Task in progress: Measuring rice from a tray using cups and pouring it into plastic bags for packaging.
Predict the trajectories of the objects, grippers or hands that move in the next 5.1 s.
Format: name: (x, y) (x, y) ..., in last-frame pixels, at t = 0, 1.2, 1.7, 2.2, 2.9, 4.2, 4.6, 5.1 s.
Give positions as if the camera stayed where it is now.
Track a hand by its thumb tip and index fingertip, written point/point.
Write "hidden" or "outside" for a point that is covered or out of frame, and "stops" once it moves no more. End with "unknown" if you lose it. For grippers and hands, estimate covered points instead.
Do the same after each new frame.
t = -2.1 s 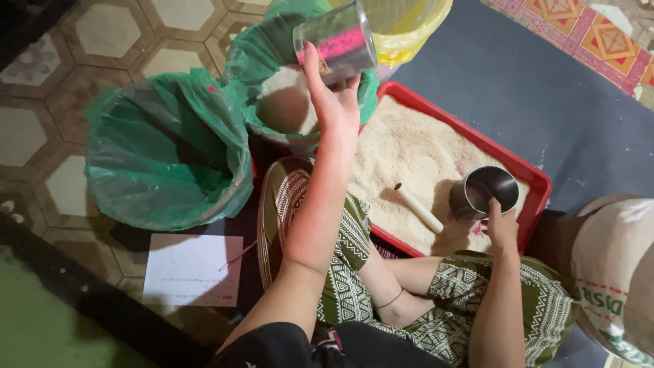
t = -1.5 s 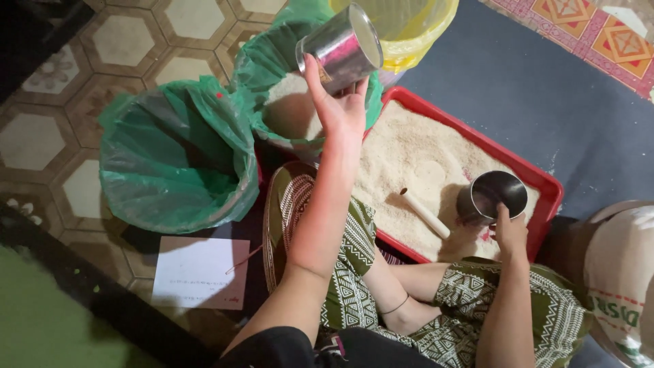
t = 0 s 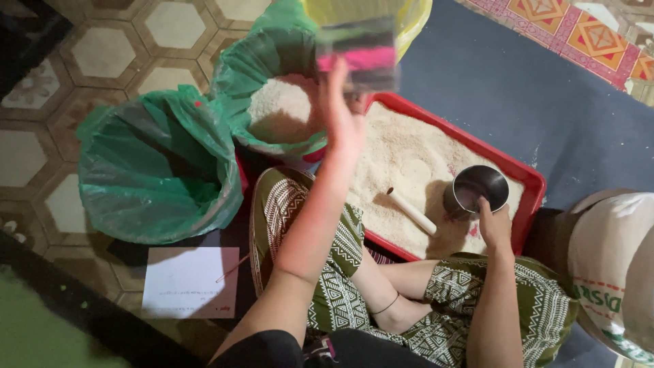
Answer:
shiny steel measuring cup: (357, 56) (418, 162) (420, 167) (420, 167) (420, 167) (411, 156) (418, 181) (417, 181)
dark grey metal cup: (475, 193) (495, 200) (500, 205) (463, 209) (490, 198) (467, 190) (500, 188) (493, 178)
left hand: (340, 68)/(345, 61) (423, 188)/(409, 134) (368, 186)/(362, 162) (388, 201)/(380, 185) (409, 183)/(414, 158) (417, 166)/(411, 153) (424, 199)/(416, 197) (410, 191)/(412, 160)
right hand: (483, 199)/(494, 203) (467, 206)/(509, 188) (471, 206)/(512, 197) (438, 222)/(472, 201) (462, 203)/(501, 193) (483, 193)/(491, 201) (491, 195)/(539, 199) (453, 192)/(509, 190)

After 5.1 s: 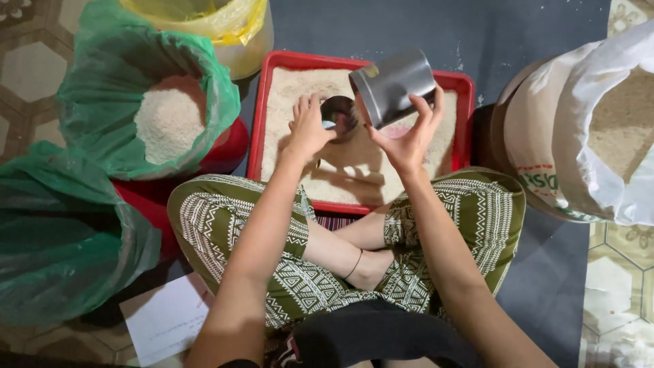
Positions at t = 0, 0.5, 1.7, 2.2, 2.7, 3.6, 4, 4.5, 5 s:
dark grey metal cup: (392, 88) (366, 94) (409, 107) (398, 111) (385, 138) (396, 135) (400, 102) (370, 73) (365, 72)
short white pipe: (355, 175) (355, 175) (359, 173) (316, 140) (297, 122) (297, 122) (299, 116) (313, 97) (312, 94)
left hand: (336, 132)/(324, 100) (354, 138)/(333, 90) (348, 154)/(350, 155) (295, 114)/(300, 115) (351, 194)/(347, 150) (359, 148)/(365, 148) (322, 116)/(293, 118) (320, 102)/(310, 101) (320, 99)/(311, 103)
right hand: (363, 120)/(411, 94) (346, 134)/(383, 105) (386, 129)/(420, 94) (384, 146)/(404, 101) (388, 174)/(387, 127) (390, 139)/(424, 117) (383, 128)/(429, 92) (354, 114)/(388, 72) (346, 114)/(381, 79)

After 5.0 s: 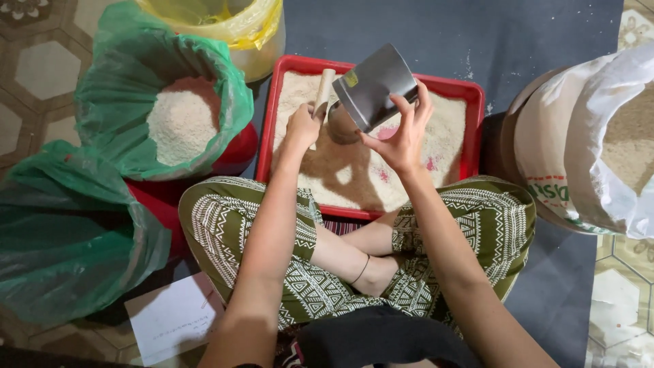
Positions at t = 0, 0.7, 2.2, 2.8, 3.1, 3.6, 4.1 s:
shiny steel measuring cup: (344, 125) (344, 125) (358, 102) (298, 59) (234, 50) (197, 51) (202, 48)
dark grey metal cup: (375, 87) (384, 84) (442, 113) (432, 119) (431, 118) stops
short white pipe: (321, 105) (327, 103) (385, 163) stops
left hand: (328, 110)/(319, 113) (331, 113)/(322, 114) (378, 116)/(338, 82) (326, 75)/(262, 42) (246, 62)/(193, 37) (182, 62)/(180, 56) (180, 64)/(178, 54)
right hand: (354, 126)/(391, 94) (369, 126)/(393, 100) (423, 131)/(460, 98) (419, 140)/(446, 102) (421, 138)/(446, 100) (420, 135)/(446, 94) (420, 135)/(447, 94)

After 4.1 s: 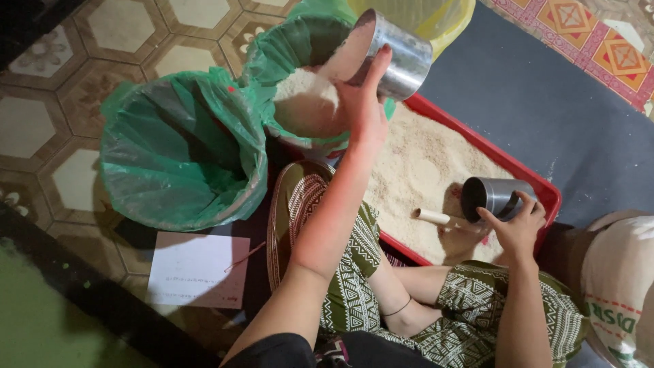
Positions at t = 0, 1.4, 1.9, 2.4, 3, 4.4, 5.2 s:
shiny steel measuring cup: (389, 56) (386, 52) (383, 51) (379, 51) (363, 48) (474, 121) (455, 166)
left hand: (383, 58)/(359, 50) (370, 57)/(364, 40) (366, 56)/(367, 40) (359, 54)/(365, 44) (345, 55)/(355, 40) (470, 129)/(446, 94) (372, 153)/(372, 137)

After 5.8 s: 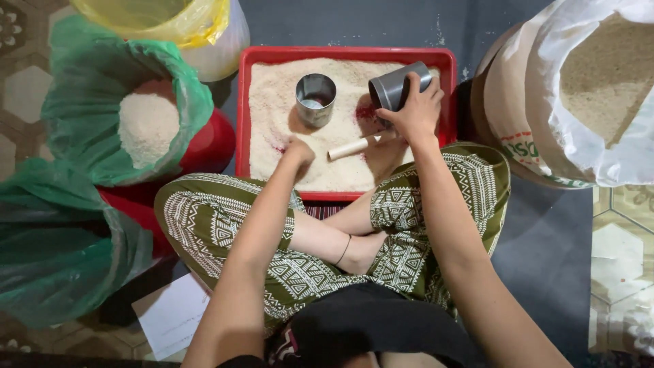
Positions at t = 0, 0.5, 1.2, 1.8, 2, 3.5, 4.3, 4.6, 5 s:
shiny steel measuring cup: (316, 99) (316, 99) (284, 82) (271, 93) (286, 120) (325, 115) (319, 104) stops
dark grey metal cup: (400, 89) (401, 88) (396, 86) (344, 92) (369, 101) (368, 108) (358, 80) (345, 80) (333, 95)
left hand: (306, 162)/(288, 146) (342, 129)/(347, 120) (303, 97)/(299, 89) (292, 105)/(290, 97) (307, 126)/(308, 122) (330, 114)/(317, 106) (317, 125)/(316, 104) (292, 155)/(285, 143) (310, 149)/(307, 149)
right hand: (377, 113)/(410, 76) (378, 115)/(410, 77) (368, 93)/(404, 68) (352, 127)/(341, 87) (355, 131)/(371, 91) (352, 114)/(381, 90) (332, 111)/(367, 82) (325, 117)/(350, 87) (326, 138)/(333, 113)

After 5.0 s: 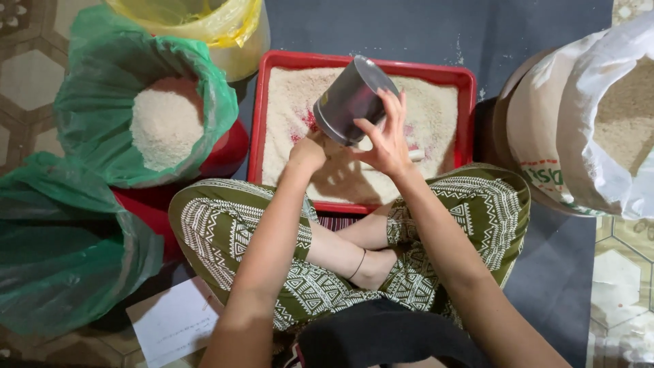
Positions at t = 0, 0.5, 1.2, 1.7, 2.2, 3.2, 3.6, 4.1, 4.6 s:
shiny steel measuring cup: (337, 110) (337, 110) (337, 110) (332, 111) (323, 112) (338, 107) stops
dark grey metal cup: (355, 100) (426, 103) (387, 126) (392, 98) (354, 85) (384, 122) (391, 123) (369, 83) (395, 79)
left hand: (324, 153)/(320, 152) (314, 160)/(301, 136) (354, 161)/(348, 154) (320, 118)/(313, 106) (326, 124)/(317, 104) (346, 149)/(324, 137) (356, 142)/(356, 126) (382, 176)/(382, 158) (368, 170)/(366, 171)
right hand: (344, 144)/(355, 119) (397, 121)/(431, 99) (362, 150)/(393, 114) (379, 119)/(420, 83) (340, 125)/(362, 88) (361, 148)/(388, 108) (378, 132)/(414, 102) (352, 123)/(379, 82) (372, 117)/(397, 79)

